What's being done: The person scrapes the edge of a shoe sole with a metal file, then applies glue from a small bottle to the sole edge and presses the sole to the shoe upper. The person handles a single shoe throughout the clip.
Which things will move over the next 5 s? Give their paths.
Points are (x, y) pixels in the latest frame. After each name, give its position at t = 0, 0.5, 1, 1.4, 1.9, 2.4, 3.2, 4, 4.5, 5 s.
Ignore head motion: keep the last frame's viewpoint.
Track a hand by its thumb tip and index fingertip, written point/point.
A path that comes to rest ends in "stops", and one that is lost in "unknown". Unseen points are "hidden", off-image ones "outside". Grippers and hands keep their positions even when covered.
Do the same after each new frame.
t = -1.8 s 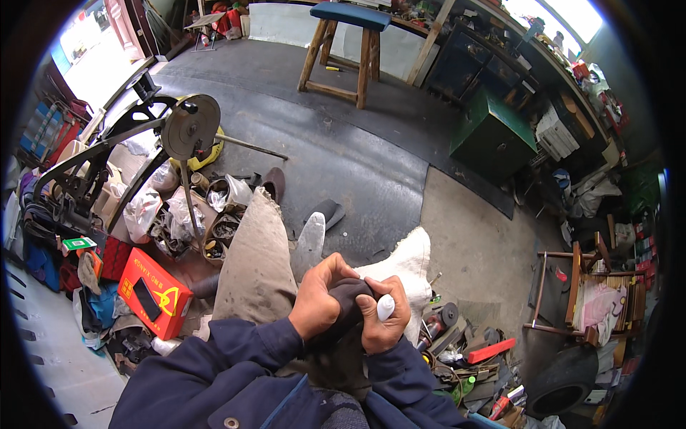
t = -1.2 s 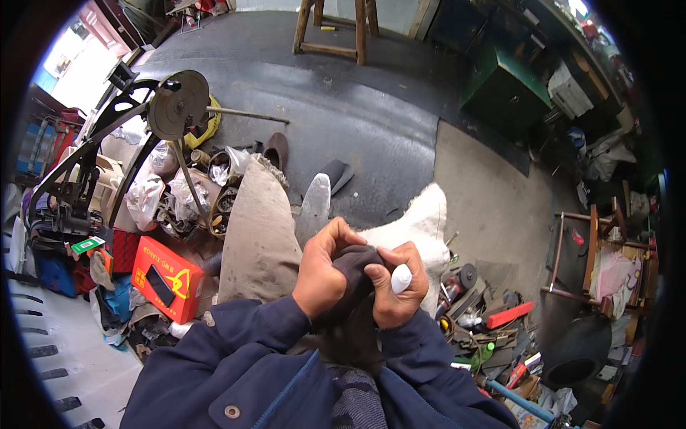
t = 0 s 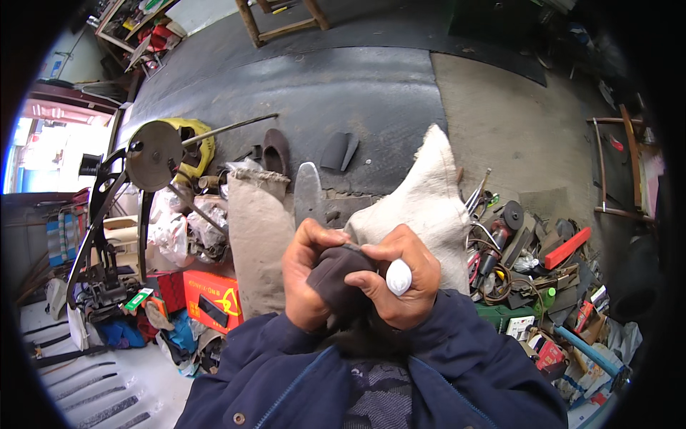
dark brown shoe: (341, 283) (315, 255) (297, 212) (300, 256) (402, 341) (356, 346) (363, 280) (361, 265) stops
small white glue bottle: (399, 277) (465, 146) (418, 160) (413, 156) stops
left hand: (355, 261)/(331, 242) (321, 246)/(299, 234) (317, 204)/(318, 211) (325, 245)/(326, 237) (419, 357)/(437, 340) (350, 395)/(352, 376) (384, 344)/(394, 335) (381, 334)/(392, 319) (378, 328)/(389, 314) (379, 323)/(390, 304)
right hand: (350, 277)/(369, 253) (447, 140)/(452, 145) (414, 165)/(418, 154) (462, 154)/(467, 140) (444, 267)/(401, 245) (409, 286)/(360, 279) (409, 244)/(367, 249) (407, 246)/(367, 253) (409, 243)/(366, 250) (409, 237)/(367, 246)

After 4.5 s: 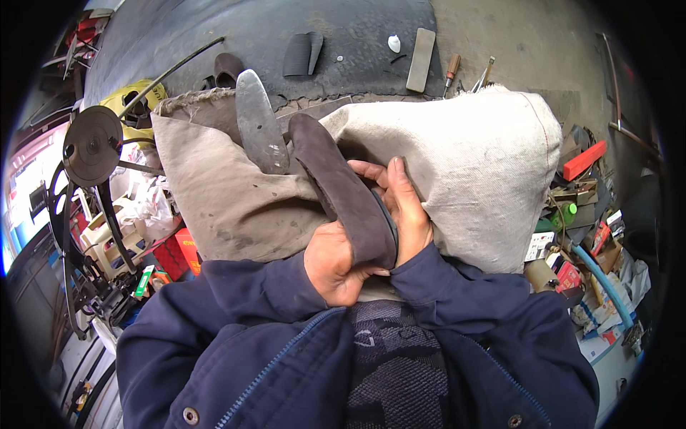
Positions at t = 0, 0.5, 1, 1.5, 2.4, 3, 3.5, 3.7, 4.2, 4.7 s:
dark brown shoe: (343, 193) (342, 188) (340, 185) (336, 180) (341, 176) (341, 173) stops
left hand: (379, 273)/(389, 256) (379, 266)/(389, 244) (378, 264)/(391, 245) (381, 259)/(396, 245) (386, 253)/(394, 236) (386, 252)/(395, 232) stops
right hand: (404, 156)/(349, 169) (403, 148)/(348, 164) (399, 152)/(352, 164) (392, 162)/(353, 165) (389, 161)/(356, 159) stops

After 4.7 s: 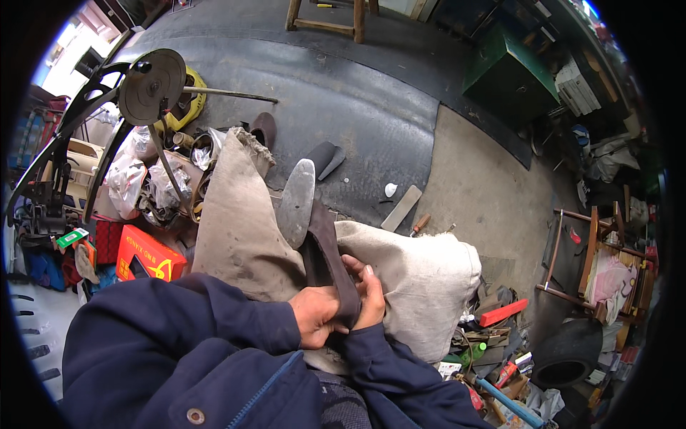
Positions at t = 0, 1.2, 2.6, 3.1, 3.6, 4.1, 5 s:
dark brown shoe: (328, 263) (329, 264) (331, 264) (330, 264) (331, 263) (330, 264) (336, 276)
right hand: (370, 266)/(343, 257) (370, 267)/(343, 259) (362, 271)/(344, 258) (360, 273)/(345, 259) (364, 270)/(345, 257) (367, 267)/(344, 256) (401, 262)/(356, 242)

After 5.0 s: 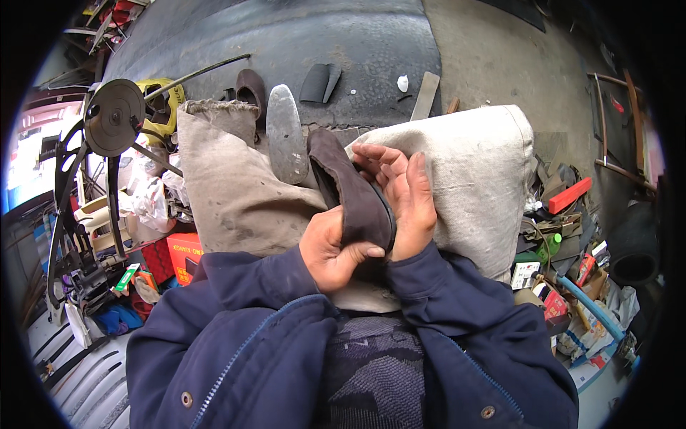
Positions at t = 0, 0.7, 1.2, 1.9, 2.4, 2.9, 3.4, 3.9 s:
dark brown shoe: (352, 195) (358, 187) (398, 212) (365, 254) (382, 216) (455, 212) (413, 231) (390, 194)
left hand: (379, 251)/(381, 239) (387, 241)/(389, 223) (399, 268)/(431, 244) (403, 239)/(411, 208) (404, 222)/(405, 222) (457, 266)/(473, 252) (422, 290)/(434, 271) (406, 259)/(419, 240)
right hand: (424, 153)/(363, 148) (444, 144)/(375, 139) (487, 124)/(400, 115) (443, 133)/(362, 145) (411, 141)/(368, 145) (535, 109)/(428, 92) (486, 160)/(405, 159) (439, 171)/(392, 165)

